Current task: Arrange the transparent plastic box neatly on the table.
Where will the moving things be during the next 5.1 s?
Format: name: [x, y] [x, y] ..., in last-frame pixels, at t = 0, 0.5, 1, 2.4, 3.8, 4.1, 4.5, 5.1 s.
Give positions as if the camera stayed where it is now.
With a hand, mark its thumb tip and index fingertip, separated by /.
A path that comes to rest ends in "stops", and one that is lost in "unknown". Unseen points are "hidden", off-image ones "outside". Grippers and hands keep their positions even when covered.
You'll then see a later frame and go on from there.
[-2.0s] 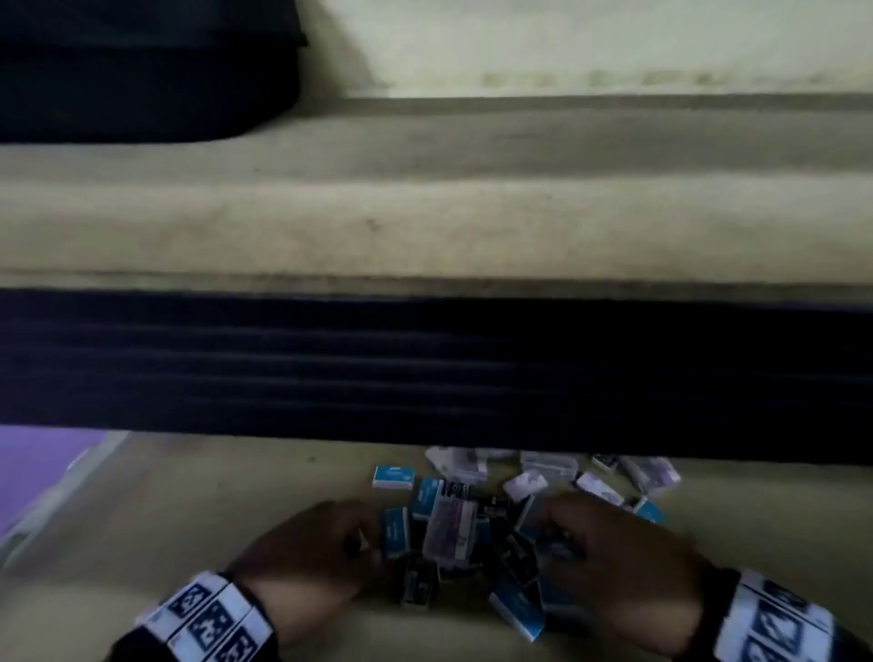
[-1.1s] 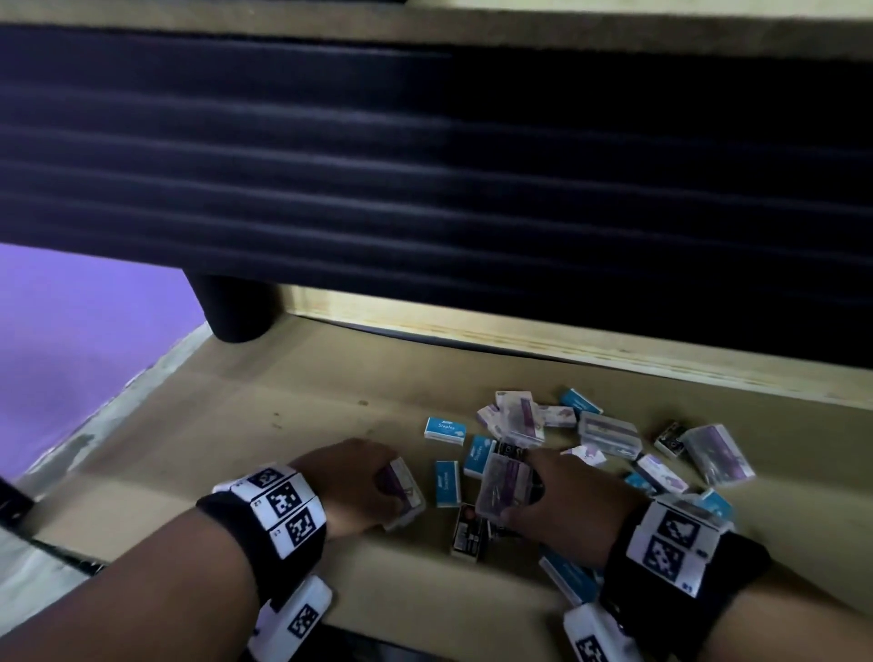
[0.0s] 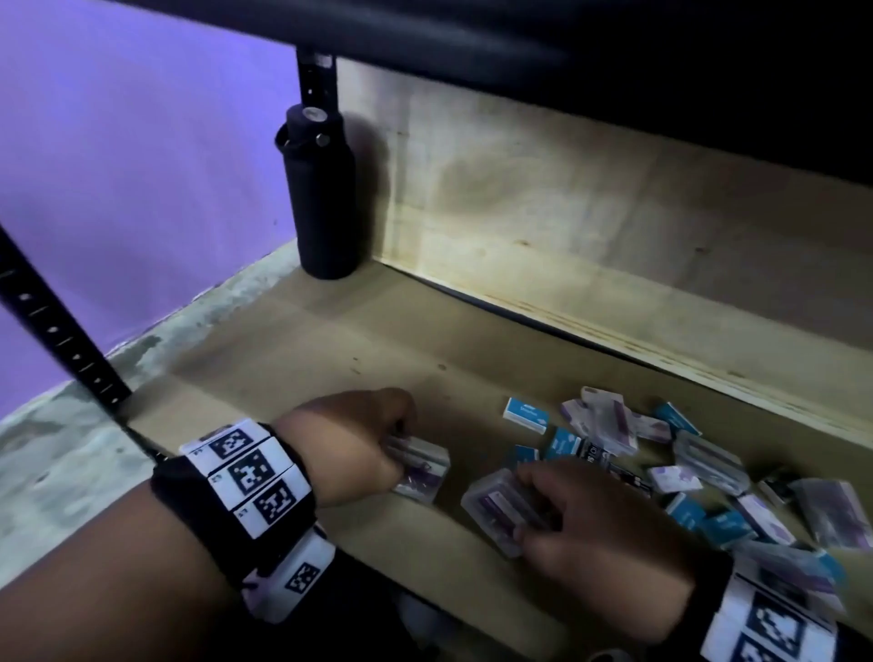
transparent plastic box with purple label: [419, 468] [355, 456] [342, 458] [343, 445] stops
transparent plastic box with purple label: [503, 510] [418, 492] [391, 481] hidden hidden hidden hidden [398, 486]
transparent plastic box with purple label: [608, 419] [608, 419] [608, 419] [608, 419] [619, 446] [638, 501] [620, 494] [491, 417]
transparent plastic box with purple label: [784, 569] hidden hidden [809, 593] [800, 588] [803, 578] [758, 570] [601, 484]
left hand: [399, 468]/[407, 438] [335, 448]/[369, 423] [319, 452]/[358, 429] [651, 480]/[641, 452] [623, 452]/[618, 419] [642, 513]/[645, 482] [617, 499]/[631, 466] [469, 416]/[504, 383]
right hand: [513, 532]/[498, 486] [422, 506]/[430, 479] [387, 495]/[397, 468] [833, 619]/[815, 564] [821, 614]/[806, 559] [820, 584]/[812, 553] [785, 597]/[753, 531] [614, 500]/[607, 467]

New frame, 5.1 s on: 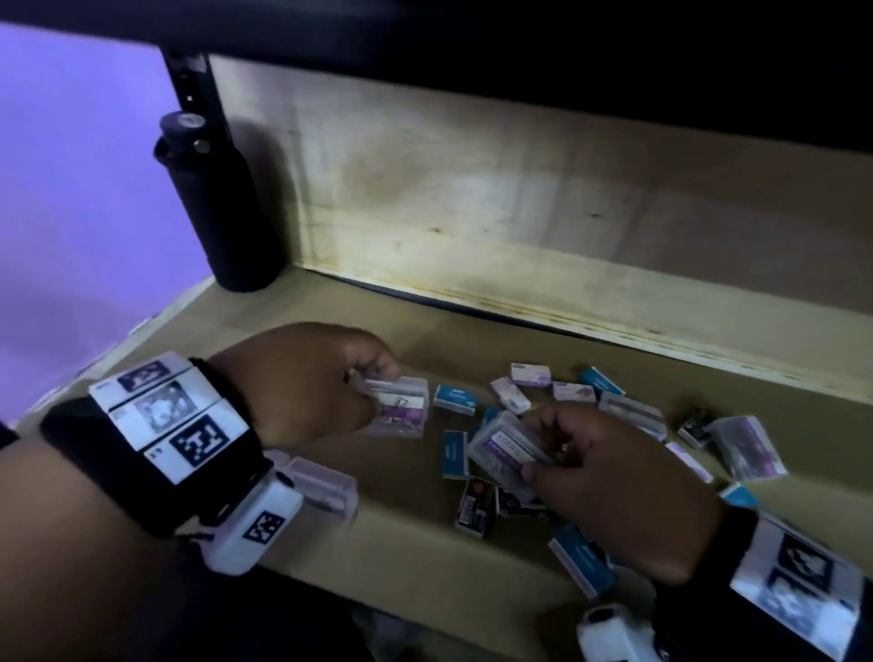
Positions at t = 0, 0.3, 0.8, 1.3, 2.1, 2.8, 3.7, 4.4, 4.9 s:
transparent plastic box with purple label: [277, 463] [277, 463] [277, 463] [277, 463] [245, 463] [250, 465] hidden hidden hidden
transparent plastic box with purple label: [396, 405] [322, 397] [303, 406] [307, 411] [287, 412] stops
transparent plastic box with purple label: [509, 455] [409, 432] [348, 434] stops
left hand: [373, 408]/[404, 369] [300, 395]/[327, 368] [281, 408]/[305, 386] [286, 414]/[309, 386] [238, 462]/[274, 425] [246, 465]/[277, 421] [532, 462]/[539, 424] [626, 412]/[616, 380] [642, 417]/[600, 411]
right hand: [521, 468]/[511, 437] [423, 445]/[414, 416] [353, 444]/[353, 416] [343, 437]/[346, 409] [312, 497]/[323, 453] [318, 493]/[328, 445] [658, 460]/[653, 444] [766, 464]/[773, 430] [746, 464]/[758, 463]

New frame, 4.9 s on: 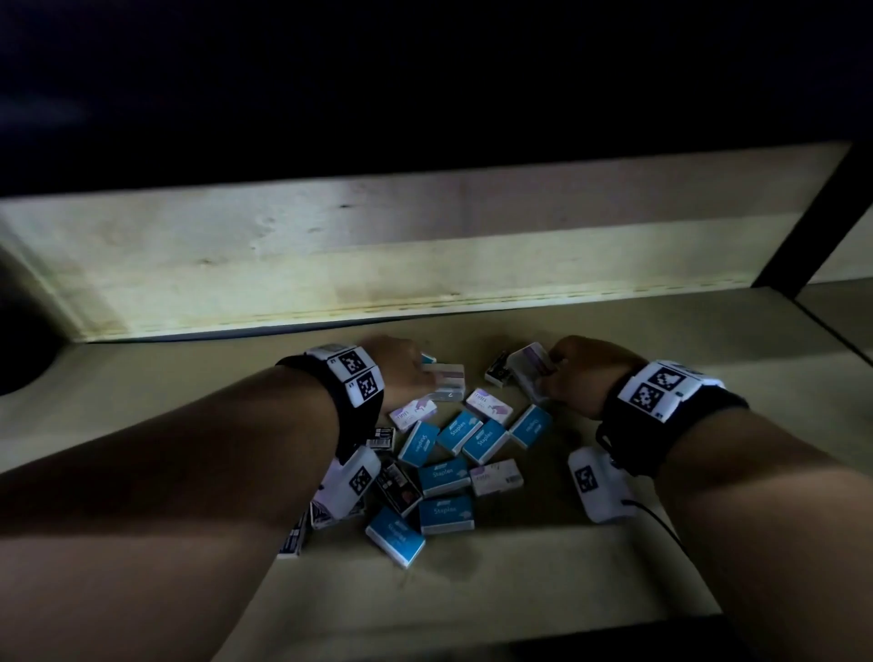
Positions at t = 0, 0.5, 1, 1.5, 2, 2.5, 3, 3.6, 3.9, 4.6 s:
transparent plastic box with purple label: [443, 381] [441, 384] [403, 435] [378, 445] [330, 455] [182, 447] [67, 438] [101, 454] stops
transparent plastic box with purple label: [532, 370] [530, 375] [479, 417] [454, 433] [421, 448] [318, 450] [198, 431] [173, 444] stops
left hand: [443, 377]/[407, 386] [441, 406]/[425, 364] [407, 428]/[411, 397] [374, 460]/[385, 416] [331, 464]/[338, 437] [170, 456]/[196, 426] [51, 440]/[91, 406] [88, 450]/[118, 419] [93, 456]/[123, 433] outside
right hand: [535, 386]/[547, 381] [531, 386]/[545, 358] [484, 435]/[477, 402] [472, 447]/[446, 423] [421, 462]/[414, 432] [325, 464]/[310, 443] [206, 438]/[206, 413] [188, 450]/[185, 435] [185, 447]/[185, 432] [147, 468]/[145, 441]

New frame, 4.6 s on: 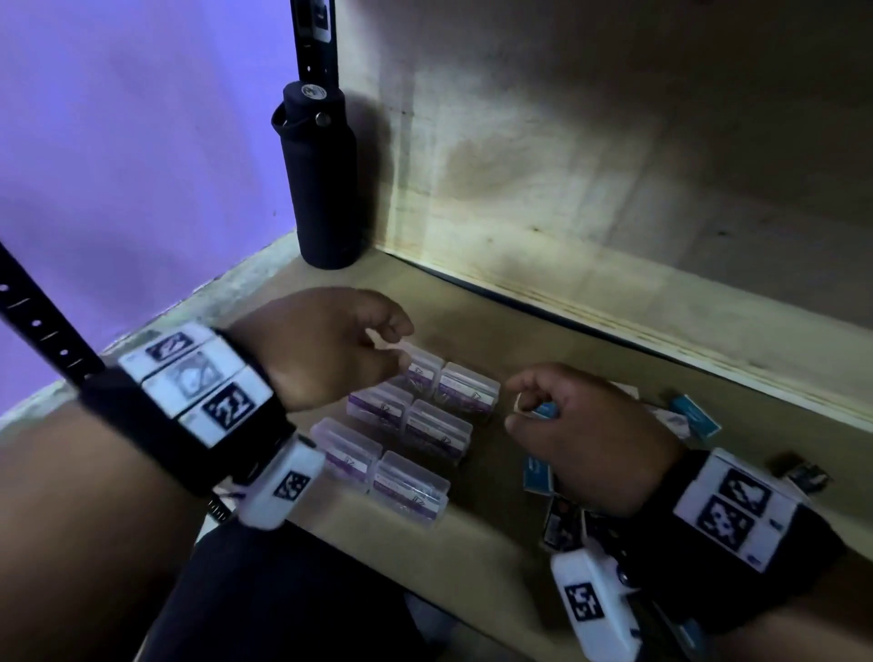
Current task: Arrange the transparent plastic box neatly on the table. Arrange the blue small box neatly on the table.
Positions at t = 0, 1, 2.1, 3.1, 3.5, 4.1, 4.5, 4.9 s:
small blue staple box: [664, 601] [664, 601] [680, 587] [751, 561] [787, 576] [836, 590] outside outside
small blue staple box: [537, 475] [537, 475] [537, 475] [552, 467] [582, 454] [726, 528] [835, 610] outside
left hand: [415, 359]/[416, 337] [609, 546]/[611, 491] [586, 508]/[600, 504] [569, 505]/[556, 465] [594, 468]/[573, 442] [697, 488]/[690, 519] [784, 599]/[745, 577] outside
right hand: [504, 416]/[504, 390] [698, 608]/[684, 560] [721, 618]/[714, 608] [769, 588]/[767, 536] [810, 607]/[791, 520] [831, 596]/outside outside outside

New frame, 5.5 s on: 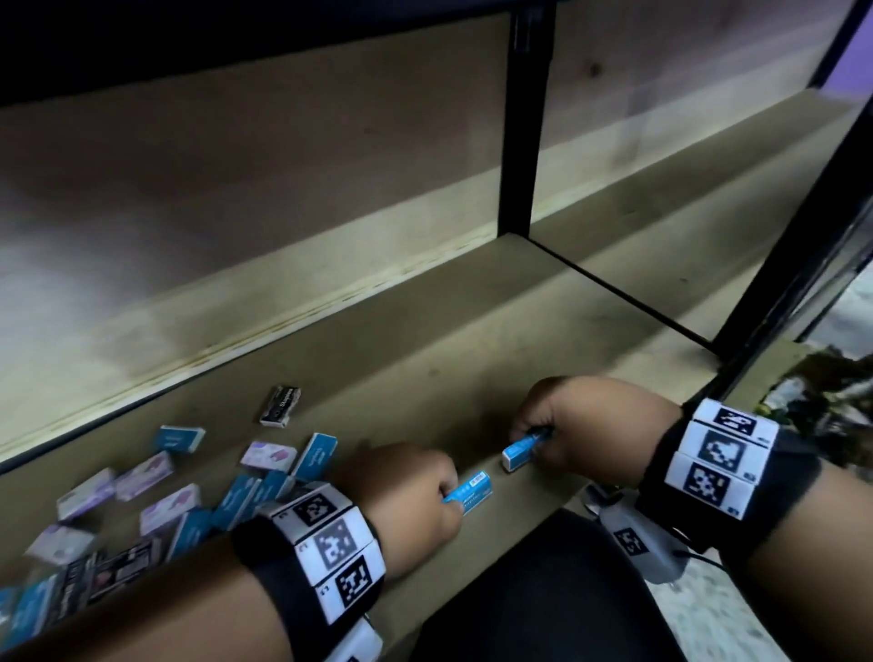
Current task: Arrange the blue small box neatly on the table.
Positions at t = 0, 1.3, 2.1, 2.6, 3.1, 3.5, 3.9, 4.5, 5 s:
small blue staple box: [315, 457] [315, 457] [310, 461] [331, 465] [301, 482] [283, 521] [278, 526] [267, 533] [362, 456]
small blue staple box: [222, 613] [222, 613] [222, 613] [222, 613] [222, 613] [234, 607] [240, 605] [224, 626] [268, 574]
left hand: [459, 505]/[445, 496] [345, 543]/[339, 518] [136, 642]/[138, 620] outside/[135, 614] [172, 655]/[188, 612] [217, 625]/[206, 605] [226, 626]/[220, 586] [199, 650]/[207, 623] [247, 591]/[249, 577]
right hand: [541, 454]/[510, 444] [443, 474]/[421, 429] [280, 505]/[281, 462] [323, 481]/[320, 461] [293, 482]/[291, 494] [274, 528]/[284, 527] [278, 529]/[252, 535] [263, 537]/[236, 540] [374, 452]/[340, 449]

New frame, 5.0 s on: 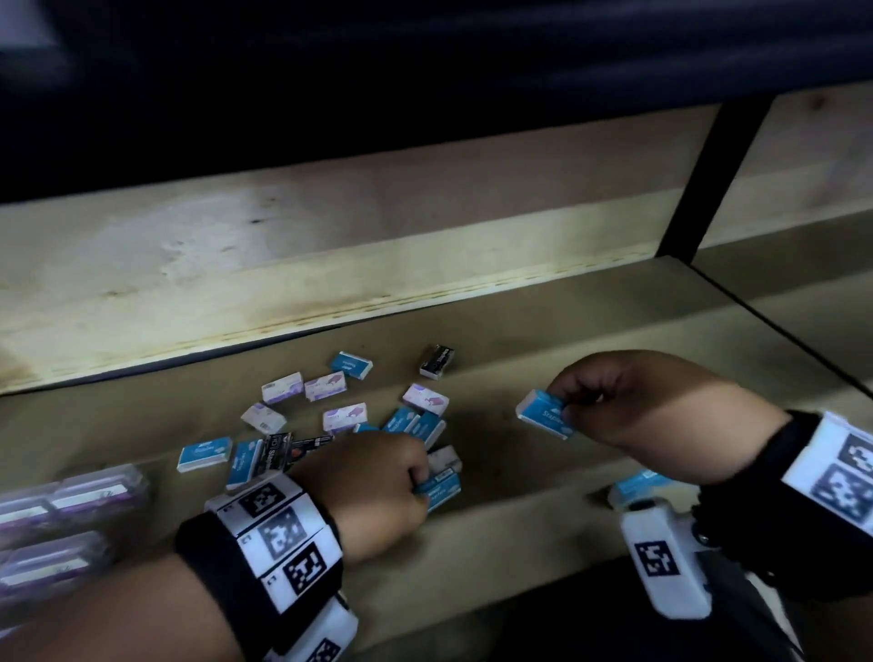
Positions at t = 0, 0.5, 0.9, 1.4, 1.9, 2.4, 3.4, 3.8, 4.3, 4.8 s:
small blue staple box: [546, 414] [667, 432] [662, 444] [656, 447] [666, 445] hidden hidden hidden hidden hidden
small blue staple box: [439, 489] [571, 463] [612, 461] [622, 456] [634, 453] hidden hidden hidden hidden hidden
left hand: [422, 495]/[422, 486] [561, 464]/[556, 448] [606, 462]/[598, 442] [618, 460]/[607, 439] [631, 478]/[605, 458] [632, 488]/[607, 464] [485, 488]/[474, 457] [360, 505]/[355, 488] [304, 513]/[304, 491] [304, 507]/[303, 487]
right hand: [563, 412]/[537, 400] [686, 424]/[649, 416] [682, 435]/[648, 427] [679, 442]/[650, 437] [690, 447]/[658, 429] [690, 469]/[651, 450] [559, 459]/[537, 423] [441, 458]/[444, 442] [411, 445]/[402, 412] [398, 452]/[407, 419]

